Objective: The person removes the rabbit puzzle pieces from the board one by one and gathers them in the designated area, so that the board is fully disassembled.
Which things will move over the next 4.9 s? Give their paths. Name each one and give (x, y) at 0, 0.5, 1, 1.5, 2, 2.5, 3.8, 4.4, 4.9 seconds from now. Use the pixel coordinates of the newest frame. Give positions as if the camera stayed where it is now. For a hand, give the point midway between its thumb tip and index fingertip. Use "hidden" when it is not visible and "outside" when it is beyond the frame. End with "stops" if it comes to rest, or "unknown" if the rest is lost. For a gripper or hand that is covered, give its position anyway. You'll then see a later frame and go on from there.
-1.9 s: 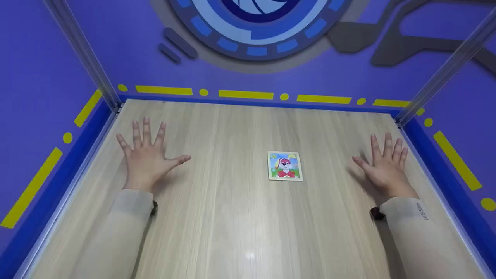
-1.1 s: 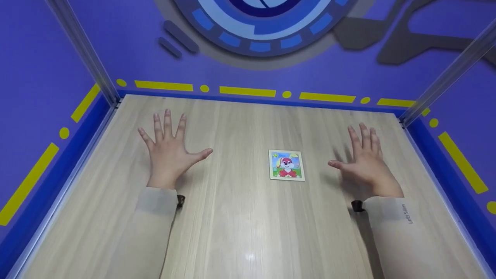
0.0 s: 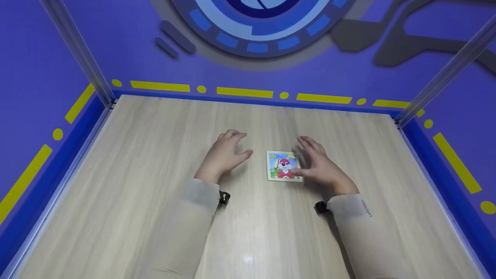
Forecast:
blue and green corner puzzle piece: (273, 157) (273, 157) (273, 157) (273, 157) (273, 157) (273, 157) (271, 149) (229, 141) (212, 144)
left hand: (252, 145) (270, 156) (275, 161) (275, 161) (275, 161) (275, 161) (272, 152) (229, 143) (214, 146)
right hand: (296, 157) (289, 167) (289, 169) (288, 169) (284, 173) (282, 175) (283, 175) (284, 174) (290, 170)

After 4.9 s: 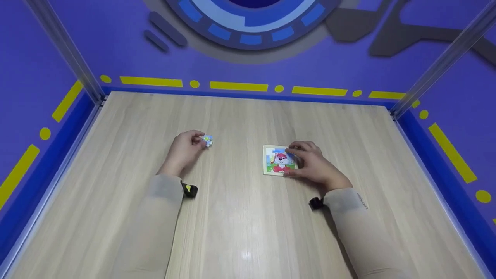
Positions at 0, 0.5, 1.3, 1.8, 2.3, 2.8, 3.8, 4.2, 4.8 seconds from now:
left hand: (209, 142) (205, 143) (224, 138) (257, 146) (277, 156) (278, 157) (279, 155) stops

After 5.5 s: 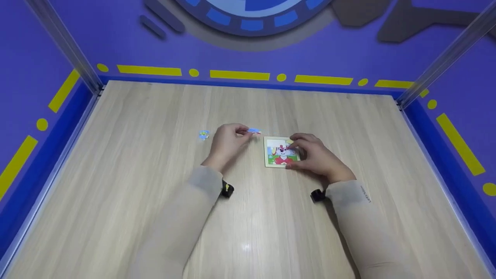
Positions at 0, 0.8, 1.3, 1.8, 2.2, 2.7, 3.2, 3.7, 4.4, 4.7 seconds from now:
blue and red edge puzzle piece: (253, 132) (228, 134) stops
left hand: (254, 135) (228, 138) (225, 135) (245, 133) (269, 139) (282, 145) (290, 152) stops

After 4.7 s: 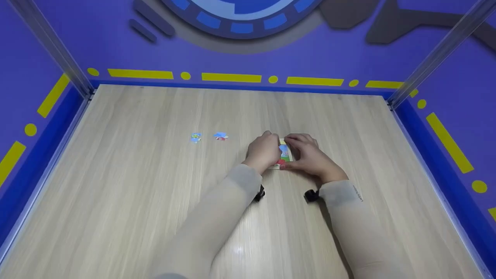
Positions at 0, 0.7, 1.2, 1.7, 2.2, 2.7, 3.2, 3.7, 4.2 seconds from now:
blue and yellow corner puzzle piece: (283, 145) (282, 145) (280, 143) (259, 137) (245, 136) (241, 137) stops
left hand: (280, 152) (279, 149) (277, 146) (259, 141) (244, 140) (240, 141) (241, 140) (266, 141) (272, 153)

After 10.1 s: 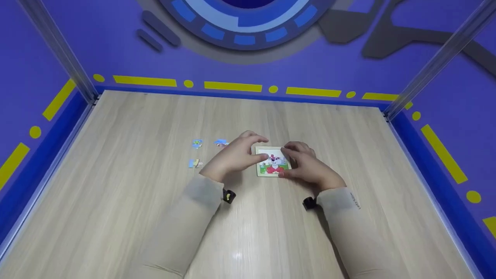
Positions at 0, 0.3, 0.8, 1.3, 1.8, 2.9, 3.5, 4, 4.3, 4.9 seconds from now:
puzzle piece with rabbit face: (274, 160) (274, 160) (274, 160) (273, 159) (273, 158) (256, 153) (222, 158) (219, 160) stops
left hand: (271, 152) (276, 158) (271, 162) (272, 164) (272, 164) (256, 156) (222, 158) (219, 161) (221, 160) (227, 154)

